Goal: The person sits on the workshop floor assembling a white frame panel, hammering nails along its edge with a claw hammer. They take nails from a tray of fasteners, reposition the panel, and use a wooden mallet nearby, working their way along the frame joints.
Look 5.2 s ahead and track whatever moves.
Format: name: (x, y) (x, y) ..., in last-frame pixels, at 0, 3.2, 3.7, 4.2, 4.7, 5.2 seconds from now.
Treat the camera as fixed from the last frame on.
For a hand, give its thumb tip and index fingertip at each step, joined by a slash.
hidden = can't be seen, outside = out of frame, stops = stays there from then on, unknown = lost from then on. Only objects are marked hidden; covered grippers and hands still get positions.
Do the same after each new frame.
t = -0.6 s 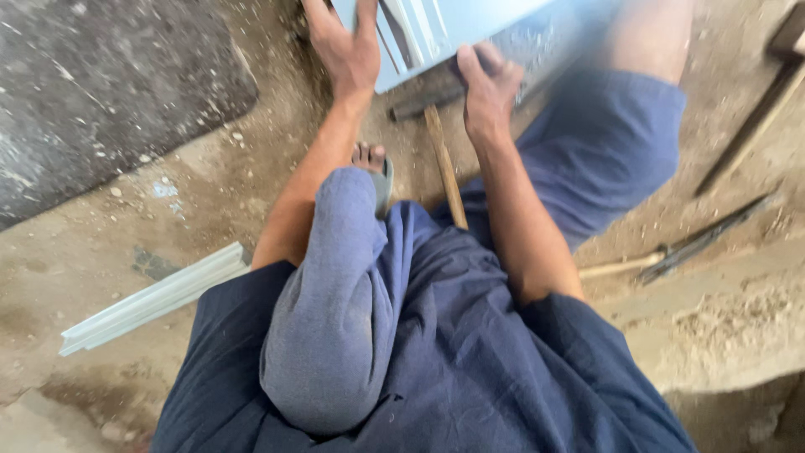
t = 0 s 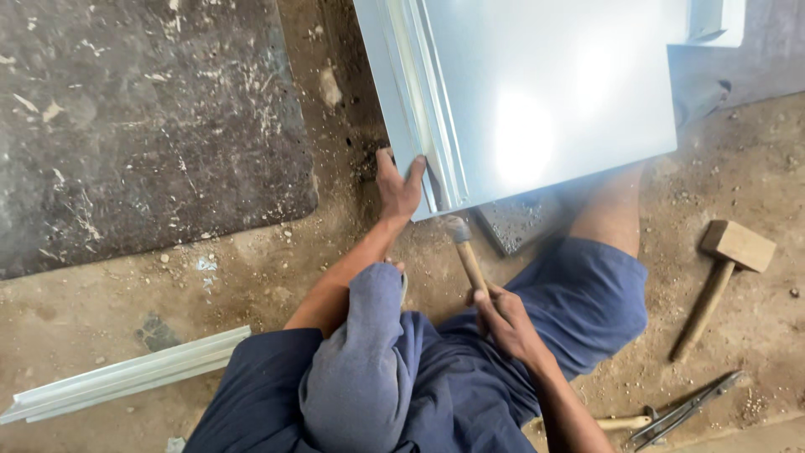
white sheet-metal panel with ribbed rail: (522, 82) hidden hidden (480, 187) (518, 155) (529, 166)
steel-headed hammer with wooden handle: (470, 262) (464, 244) (460, 276) stops
right hand: (478, 296)/(474, 300) (470, 281)/(477, 295) (492, 257)/(495, 250) (510, 219)/(508, 207) (486, 229)/(483, 225) (451, 196)/(450, 194)

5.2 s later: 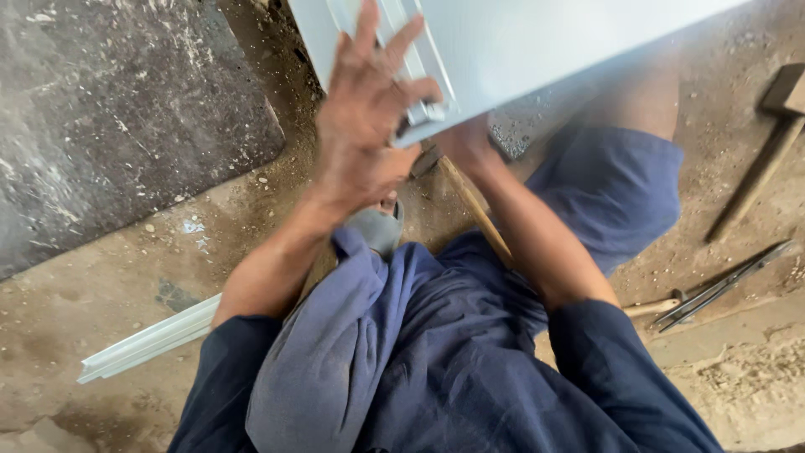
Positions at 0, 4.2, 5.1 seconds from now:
white sheet-metal panel with ribbed rail: (516, 38) hidden outside
steel-headed hammer with wooden handle: (463, 191) (474, 211) (459, 199)
right hand: (424, 101)/(422, 99) (461, 229)/(478, 244) (510, 138)/(512, 141)

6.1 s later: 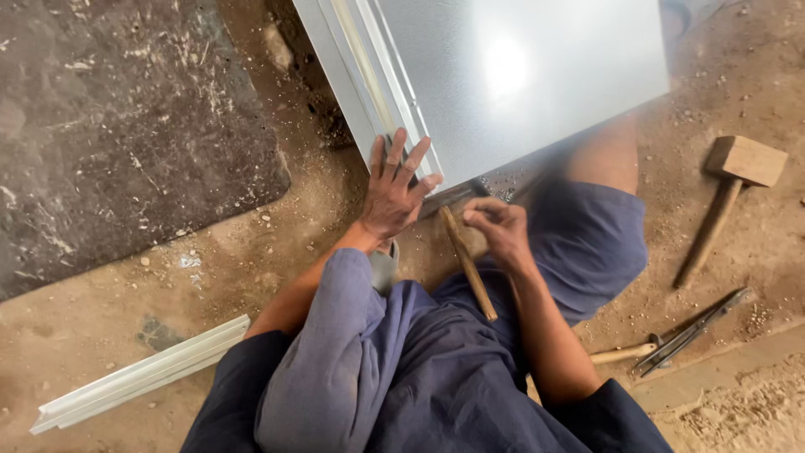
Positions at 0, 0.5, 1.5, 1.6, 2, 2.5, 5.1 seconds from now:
white sheet-metal panel with ribbed rail: (491, 63) (446, 29) (488, 92) (484, 88) (479, 79) (481, 78) (484, 41)
steel-headed hammer with wooden handle: (460, 247) (460, 247) (482, 155) (468, 126) (420, 66) (411, 62) (410, 15)
left hand: (424, 184)/(439, 176) (393, 93)/(409, 40) (427, 191)/(439, 194) (429, 190)/(438, 192) (426, 187)/(444, 182) (426, 191)/(437, 185) (394, 68)/(370, 29)
right hand: (467, 212)/(467, 207) (372, 47)/(380, 20) (492, 201)/(485, 221) (480, 174)/(478, 195) (434, 102)/(441, 133) (431, 98)/(438, 127) (460, 80)/(448, 119)

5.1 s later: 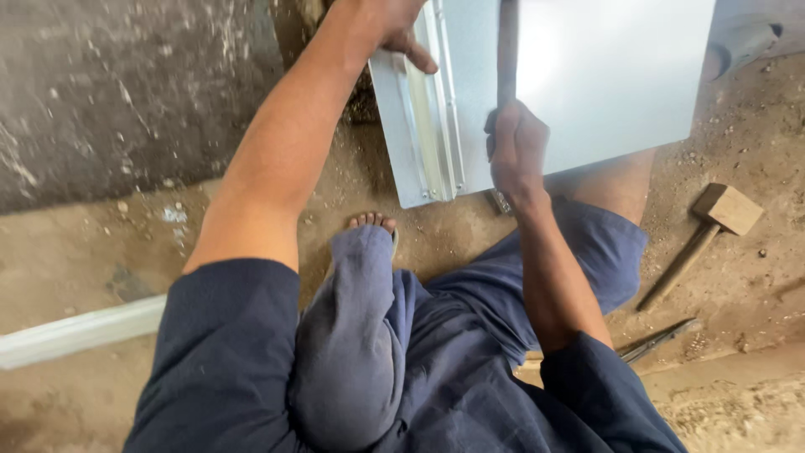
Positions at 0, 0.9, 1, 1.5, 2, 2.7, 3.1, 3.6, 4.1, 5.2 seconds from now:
white sheet-metal panel with ribbed rail: (547, 69) (541, 76) (536, 86) (536, 88) (542, 112) (405, 118) (357, 142) (357, 142) (357, 142) (374, 153)
steel-headed hammer with wooden handle: (507, 50) (485, 59) (578, 77) (530, 180) (470, 283) (487, 293) stops
left hand: (438, 64)/(420, 15) (435, 64)/(402, 31) (434, 68)/(398, 40) (436, 71)/(403, 34) outside (324, 159)/(323, 150) (384, 204)/(391, 205) (434, 217)/(436, 209) (399, 182)/(406, 162) (380, 173)/(414, 176)
right hand: (517, 107)/(492, 140) (498, 118)/(492, 127) (528, 140)/(515, 146) (504, 230)/(511, 250) (463, 238)/(473, 230) (519, 174)/(523, 159) (567, 156)/(570, 150) (503, 172)/(504, 170) (521, 175)/(519, 172) (447, 199)/(446, 194)

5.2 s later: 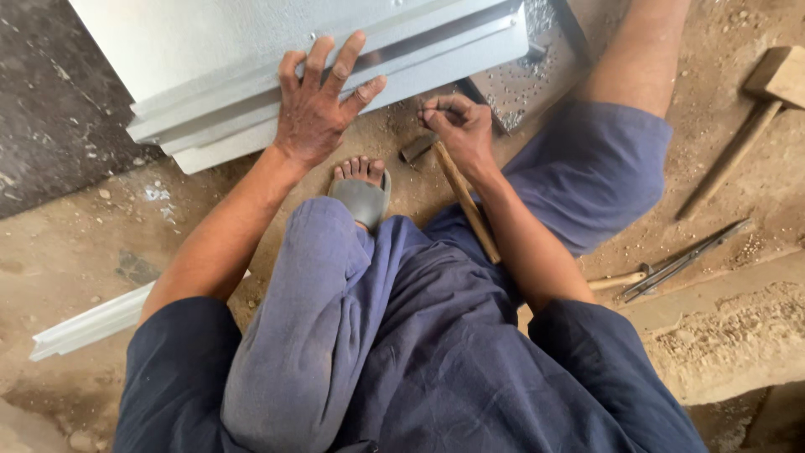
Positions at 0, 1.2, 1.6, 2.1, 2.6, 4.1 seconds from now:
white sheet-metal panel with ribbed rail: (283, 38) (271, 71) (266, 78) (273, 80) (267, 60) outside
steel-headed hammer with wooden handle: (455, 184) (463, 162) (453, 120) (474, 132) (467, 112) (423, 152)
left hand: (342, 92)/(380, 86) (337, 93)/(378, 90) (355, 93)/(381, 86) (351, 99)/(376, 88) (356, 96)/(375, 88) (268, 89)/(301, 81)
right hand: (429, 111)/(428, 105) (471, 200)/(468, 194) (475, 159)/(480, 169) (480, 166)/(478, 174) (503, 182)/(484, 195) (503, 91)/(494, 72)

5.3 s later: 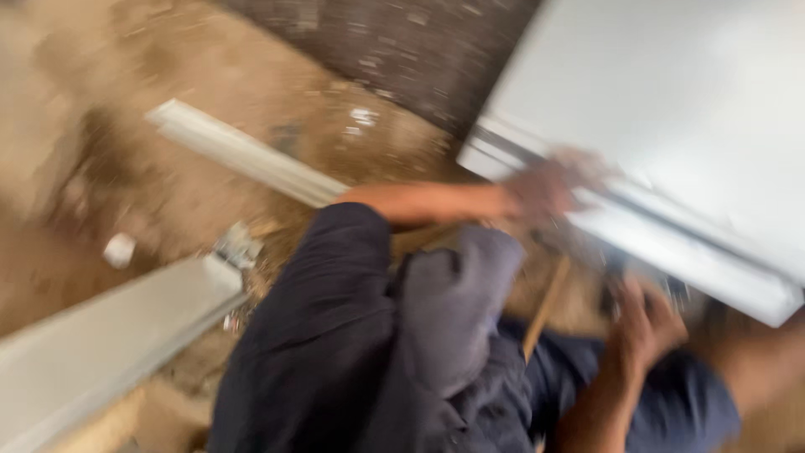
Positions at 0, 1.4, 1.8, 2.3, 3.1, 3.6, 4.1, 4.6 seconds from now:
white sheet-metal panel with ribbed rail: (667, 120) (598, 184) (583, 186) (576, 195) (656, 195) (586, 202) (595, 189) (597, 205)
steel-headed hammer with wooden handle: (551, 296) (554, 299) (615, 322) (632, 325) (627, 289) (634, 336) (680, 338) outside
left hand: (592, 210)/(612, 185) (573, 218)/(603, 241) (567, 214)/(595, 235) (571, 228)/(592, 235) (566, 220)/(593, 227) (574, 229)/(595, 236) (570, 226)/(591, 235) (571, 226)/(586, 233)
right hand: (633, 287)/(626, 289) (526, 310)/(544, 315) (590, 360)/(577, 366) (608, 344)/(596, 345) (602, 325)/(588, 338) (606, 347)/(596, 350) (634, 373)/(606, 365) (650, 451)/(629, 418)

